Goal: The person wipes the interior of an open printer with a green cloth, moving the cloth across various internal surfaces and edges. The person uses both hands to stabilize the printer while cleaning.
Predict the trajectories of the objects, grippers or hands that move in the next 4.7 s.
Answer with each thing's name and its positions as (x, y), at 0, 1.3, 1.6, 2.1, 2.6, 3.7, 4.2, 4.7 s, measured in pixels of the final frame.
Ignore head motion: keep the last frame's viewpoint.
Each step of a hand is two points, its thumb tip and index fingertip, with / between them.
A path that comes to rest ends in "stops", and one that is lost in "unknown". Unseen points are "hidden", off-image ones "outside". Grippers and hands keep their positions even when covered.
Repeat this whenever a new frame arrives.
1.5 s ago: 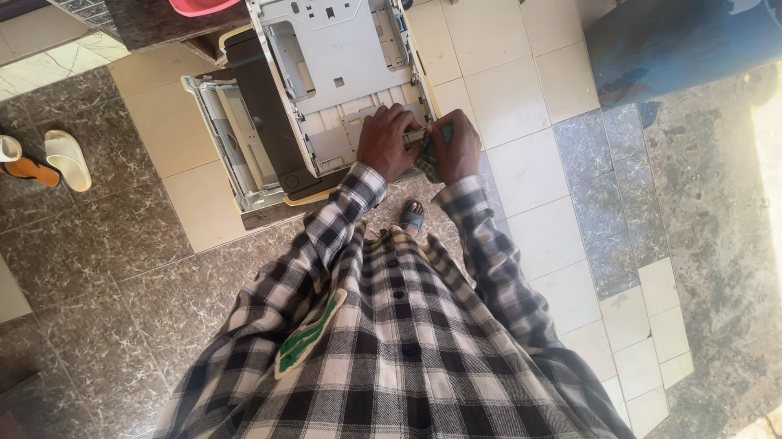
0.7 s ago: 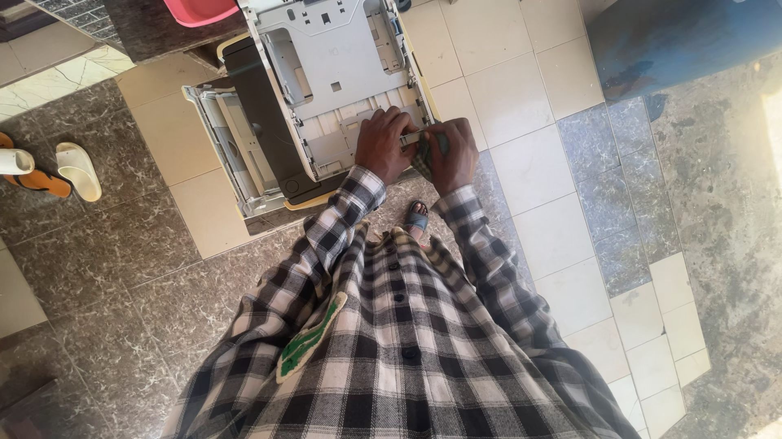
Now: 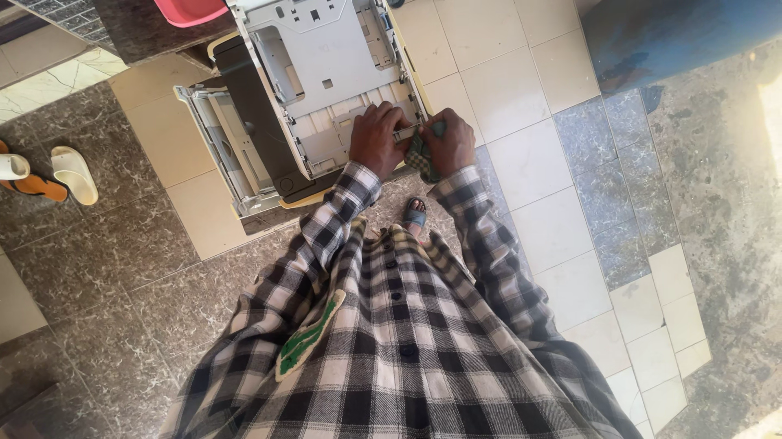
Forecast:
green checkered cloth: (423, 152) (430, 146) (422, 136) (475, 149) (429, 147) (314, 166) stops
left hand: (411, 142)/(403, 129) (417, 142)/(408, 129) (417, 141)/(407, 130) (388, 138)/(379, 110) (330, 161)/(310, 131) (309, 167)/(299, 147) stops
right hand: (420, 128)/(435, 125) (428, 125)/(437, 121) (427, 115)/(437, 111) (481, 129)/(476, 126) (431, 144)/(431, 121) (318, 154)/(310, 150) (310, 154)/(310, 149) (305, 154)/(309, 150)

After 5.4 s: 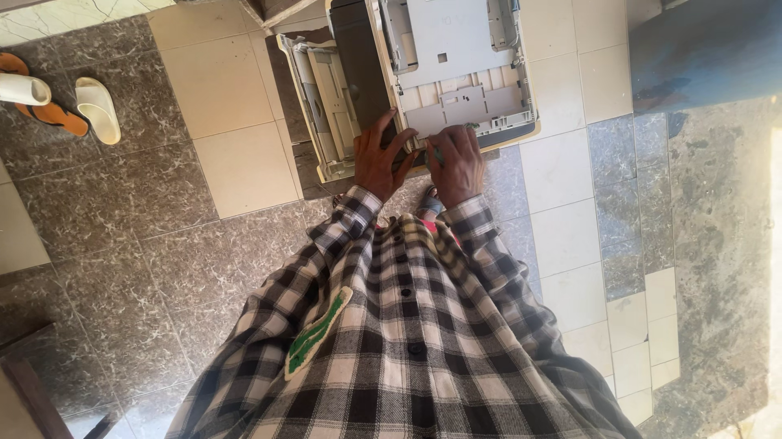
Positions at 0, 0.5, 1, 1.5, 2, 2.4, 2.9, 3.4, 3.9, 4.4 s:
green checkered cloth: (437, 154) (439, 144) (441, 141) (442, 147) (447, 136) (436, 159) (433, 152) (432, 158) (433, 161) (434, 149)
right hand: (429, 142)/(435, 140) (434, 135)/(438, 128) (441, 133)/(444, 130) (443, 134)/(444, 126) (420, 153)/(423, 147) (435, 147)/(438, 141) (428, 144)/(431, 140) (424, 153)/(425, 146) (429, 151)/(430, 144) (422, 157)/(419, 147)

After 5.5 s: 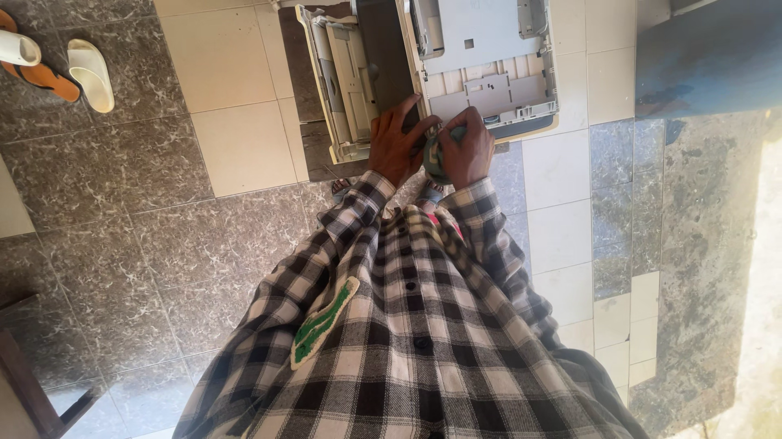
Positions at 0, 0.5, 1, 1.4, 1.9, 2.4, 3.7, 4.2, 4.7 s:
green checkered cloth: (439, 154) (455, 156) (450, 140) (456, 144) (557, 148) (535, 138) (499, 153) (493, 150) (507, 150)
left hand: (427, 146)/(436, 121) (437, 144)/(435, 121) (435, 148)/(440, 121) (438, 148)/(439, 123) (476, 143)/(458, 127) (481, 142)/(465, 128) (475, 145)/(467, 124) (473, 144)/(474, 121) (467, 144)/(474, 121)
right hand: (443, 128)/(454, 125) (457, 137)/(463, 130) (445, 127)/(456, 125) (448, 148)/(455, 136) (553, 141)/(560, 138) (522, 153)/(523, 131) (492, 159)/(492, 141) (484, 163)/(489, 140) (500, 162)/(506, 137)

